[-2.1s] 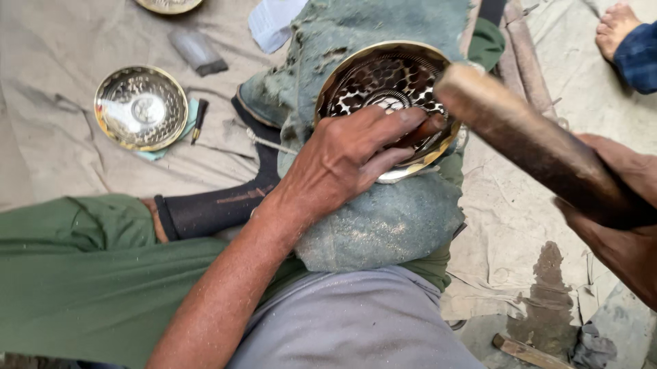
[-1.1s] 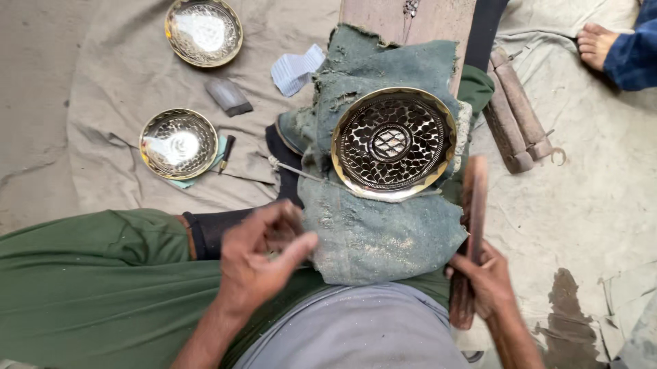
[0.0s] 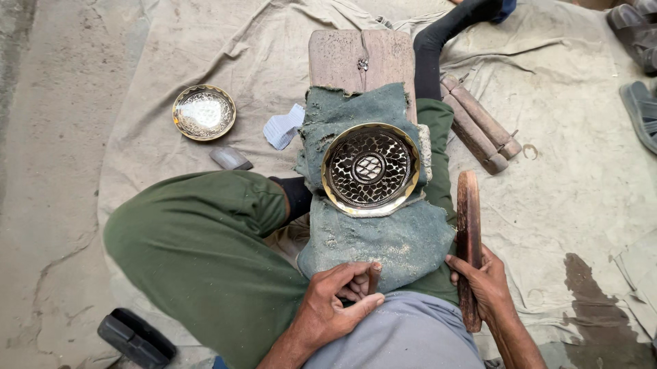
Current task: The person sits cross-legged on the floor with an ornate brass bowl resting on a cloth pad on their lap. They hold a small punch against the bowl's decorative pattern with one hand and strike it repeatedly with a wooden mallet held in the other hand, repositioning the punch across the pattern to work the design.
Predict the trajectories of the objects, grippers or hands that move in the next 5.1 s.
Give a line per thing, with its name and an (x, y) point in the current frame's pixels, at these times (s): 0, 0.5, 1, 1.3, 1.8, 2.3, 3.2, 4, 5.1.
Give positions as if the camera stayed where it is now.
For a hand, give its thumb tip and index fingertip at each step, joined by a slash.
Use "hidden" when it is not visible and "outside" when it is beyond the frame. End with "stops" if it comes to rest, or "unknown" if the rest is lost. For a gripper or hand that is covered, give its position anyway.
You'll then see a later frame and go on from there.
wooden mallet: (469, 250) (495, 274) (615, 330) (580, 221) (504, 175) (523, 198) (541, 184) (370, 150) (345, 155)
small punch: (374, 278) (362, 286) (370, 170) (384, 149) (402, 152) (402, 154) (408, 158) (378, 207) (368, 204)
left hand: (381, 302)/(374, 264) (366, 308)/(366, 274) (377, 187)/(371, 158) (389, 165)/(382, 136) (401, 167)/(396, 138) (401, 171)/(398, 140) (400, 171)/(401, 146) (358, 230)/(364, 199) (355, 216)/(353, 196)
right hand: (442, 253)/(448, 238) (463, 290)/(475, 267) (558, 319)/(557, 269) (519, 277)/(536, 253) (519, 214)/(532, 183) (588, 231)/(553, 228) (544, 235)/(553, 232) (410, 169)/(404, 140) (397, 155)/(382, 125)

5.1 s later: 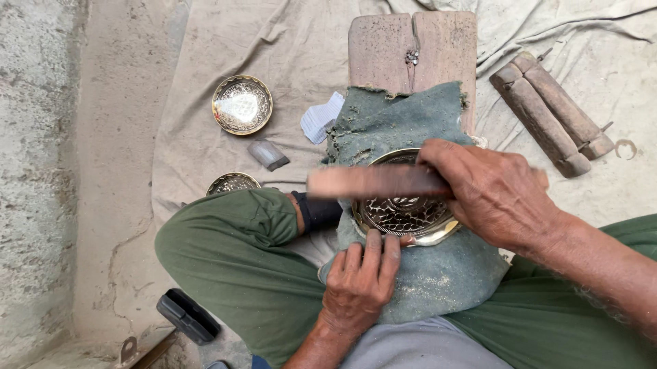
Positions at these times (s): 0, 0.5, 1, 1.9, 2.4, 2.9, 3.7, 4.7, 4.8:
wooden mallet: (382, 182) (422, 163) (435, 165) (545, 197) (518, 205) (515, 220) (510, 217) (518, 200) (532, 191)
small punch: (404, 241) (397, 244) (358, 228) (408, 197) (411, 202) (407, 207) (411, 205) (411, 198) (411, 197)
left hand: (388, 251)/(388, 232) (378, 255)/(383, 232) (375, 243)/(365, 218) (405, 217)/(404, 185) (405, 220)/(402, 189) (406, 218)/(405, 185) (407, 219)/(410, 189) (410, 217)/(405, 186) (410, 217)/(406, 185)
right hand: (444, 185)/(428, 151) (459, 207)/(454, 149) (470, 200)/(473, 158) (550, 244)/(553, 219) (564, 226)/(552, 198) (605, 229)/(588, 220) (565, 248)/(565, 227) (574, 228)/(572, 205) (573, 225)/(571, 201)

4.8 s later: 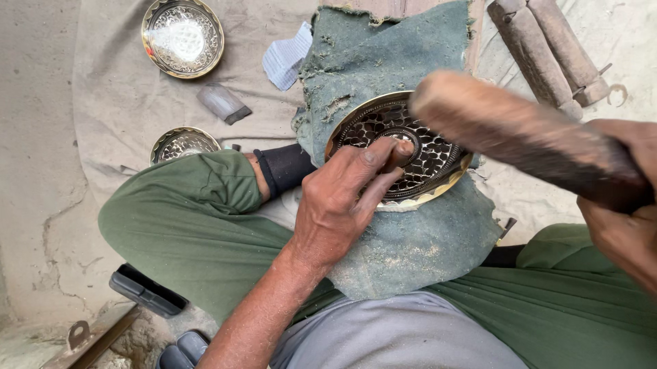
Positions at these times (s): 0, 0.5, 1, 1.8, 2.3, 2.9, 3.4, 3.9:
wooden mallet: (532, 140) (534, 146) (614, 107) (525, 155) (538, 158) (541, 161) (576, 140) (641, 186)
small punch: (399, 153) (403, 155) (405, 156) (408, 160) (411, 159) (413, 161) (416, 159) (419, 157)
left hand: (397, 177)/(393, 136) (398, 177)/(395, 141) (398, 179)/(396, 140) (398, 178)/(401, 143) (398, 179)/(400, 144) (400, 179)/(404, 142) stops
right hand: (575, 179)/(574, 152) (568, 178)/(567, 143) (575, 184)/(570, 146) (574, 188)/(565, 154) (565, 193)/(566, 163) (564, 187)/(578, 160) (566, 187)/(583, 165) (593, 181)/(607, 170)

